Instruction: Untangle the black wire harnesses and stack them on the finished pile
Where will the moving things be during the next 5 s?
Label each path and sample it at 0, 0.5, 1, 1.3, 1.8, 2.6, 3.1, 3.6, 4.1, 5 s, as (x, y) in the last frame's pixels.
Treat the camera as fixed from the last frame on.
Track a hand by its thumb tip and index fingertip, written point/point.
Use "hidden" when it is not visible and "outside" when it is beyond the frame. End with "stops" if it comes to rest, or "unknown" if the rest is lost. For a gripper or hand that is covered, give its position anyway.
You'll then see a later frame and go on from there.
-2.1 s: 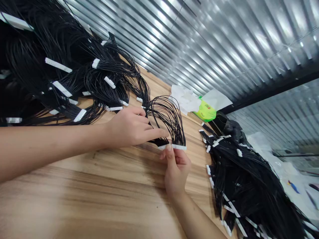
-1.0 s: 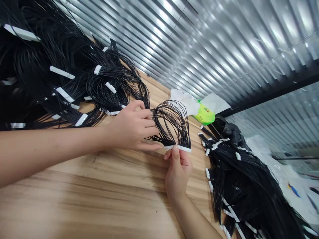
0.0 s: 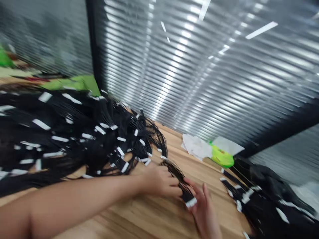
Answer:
black wire harness with white connectors: (178, 181) (176, 128) hidden hidden hidden hidden hidden hidden hidden hidden
left hand: (179, 193)/(175, 190) (177, 183)/(178, 166) (174, 186)/(176, 180) (174, 182)/(176, 182) (175, 183)/(175, 182) (175, 182)/(176, 182) stops
right hand: (198, 183)/(183, 182) (180, 129)/(180, 136) (153, 148)/(150, 147) (245, 200)/(235, 197) (249, 201)/(246, 201) (302, 219)/(306, 214) (318, 228)/(278, 206) unknown

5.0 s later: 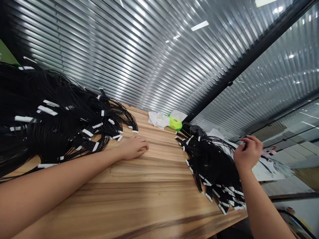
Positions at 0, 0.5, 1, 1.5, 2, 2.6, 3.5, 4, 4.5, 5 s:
black wire harness with white connectors: (230, 147) (192, 141) (130, 147) (136, 139) (152, 127) (155, 137) (150, 142) (148, 144) (142, 136) (141, 136)
left hand: (146, 149)/(147, 150) (146, 150)/(149, 146) (148, 139)/(149, 138) (148, 134)/(151, 134) (137, 128)/(141, 127) (152, 145)/(150, 142) (153, 151)/(146, 165) (150, 160)/(160, 159) (148, 149)/(157, 145) (149, 150)/(158, 142)
right hand: (240, 146)/(237, 139) (207, 139)/(208, 132) (141, 174)/(139, 156) (158, 143)/(156, 151) (169, 137)/(166, 142) (155, 146)/(148, 147) (152, 153)/(143, 156) (150, 155)/(142, 155) (148, 152)/(144, 154) (149, 153)/(145, 155)

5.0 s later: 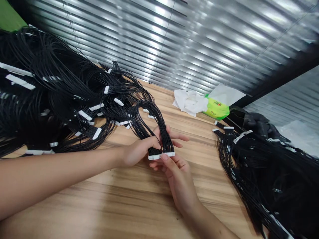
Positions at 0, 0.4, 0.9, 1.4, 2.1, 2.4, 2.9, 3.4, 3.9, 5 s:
black wire harness with white connectors: (151, 124) (153, 123) (156, 125) (173, 122) (178, 122) (179, 122) (176, 123) (181, 124) (180, 123) (176, 124)
left hand: (163, 148)/(179, 138) (164, 140)/(173, 137) (170, 136)/(174, 143) (171, 141)/(166, 143) (162, 127)/(154, 130) (156, 131)/(160, 117) (154, 129)/(163, 117) (161, 138)/(162, 126) (155, 131)/(163, 125) (163, 126)/(162, 129)
right hand: (161, 153)/(156, 156) (159, 155)/(153, 157) (167, 152)/(161, 157) (178, 145)/(171, 149) (184, 143)/(179, 145) (185, 145)/(179, 150) (183, 147)/(177, 154) (186, 142)/(180, 144) (186, 145)/(180, 148) (181, 150)/(176, 155)

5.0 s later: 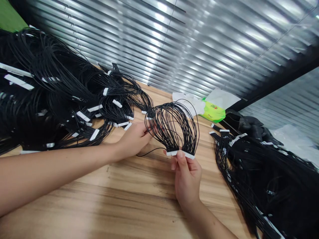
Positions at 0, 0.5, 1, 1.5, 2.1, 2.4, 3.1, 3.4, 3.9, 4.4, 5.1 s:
black wire harness with white connectors: (173, 126) (181, 124) (177, 127) (175, 127) (179, 125) (179, 124) (169, 126) (164, 127) (157, 130) (168, 128) (156, 129)
left hand: (160, 129)/(160, 132) (160, 132)/(161, 124) (164, 138)/(168, 140) (165, 139)/(166, 140) (161, 133)/(158, 138) (156, 131)/(159, 126) (159, 129)/(163, 126) (158, 122)/(161, 124) (165, 133)/(166, 136) (160, 127)/(161, 127) (168, 140)/(183, 142)
right hand: (178, 152)/(173, 157) (183, 147)/(177, 150) (181, 146)/(174, 148) (179, 146)/(173, 149) (187, 142)/(180, 145) (187, 146)/(181, 153) (181, 152)/(176, 158) (177, 152)/(171, 160) (169, 153)/(165, 162) (179, 146)/(174, 153) (161, 153)/(155, 162)

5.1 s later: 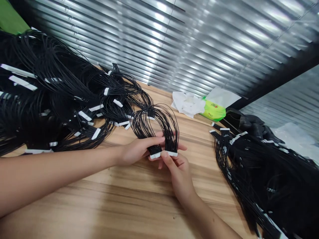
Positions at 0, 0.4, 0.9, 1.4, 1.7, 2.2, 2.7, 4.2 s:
black wire harness with white connectors: (156, 127) (152, 127) (152, 129) (151, 128) (156, 129) (174, 125) (174, 126) (181, 127)
left hand: (168, 138)/(183, 141) (162, 130)/(178, 133) (162, 129)/(178, 139) (162, 130)/(178, 140) (165, 134)/(177, 145) (168, 141)/(166, 141) (167, 142)/(169, 142) (162, 130)/(162, 142)
right hand: (161, 152)/(156, 160) (160, 154)/(155, 166) (162, 158)/(155, 171) (162, 159)/(155, 172) (165, 156)/(160, 167) (179, 144)/(174, 152) (180, 144)/(175, 153) (188, 144)/(183, 152)

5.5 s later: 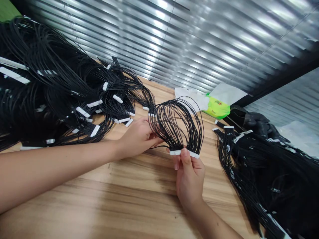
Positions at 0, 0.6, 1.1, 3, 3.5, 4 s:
black wire harness with white connectors: (177, 125) (178, 125) (178, 125) (169, 125) (174, 123) (163, 128)
left hand: (166, 138)/(161, 140) (168, 140)/(170, 140) (167, 139)/(172, 141) unknown
right hand: (183, 148)/(177, 157) (185, 144)/(180, 157) (184, 143)/(179, 153) (182, 149)/(176, 159) (187, 148)/(181, 157) (180, 155)/(173, 165)

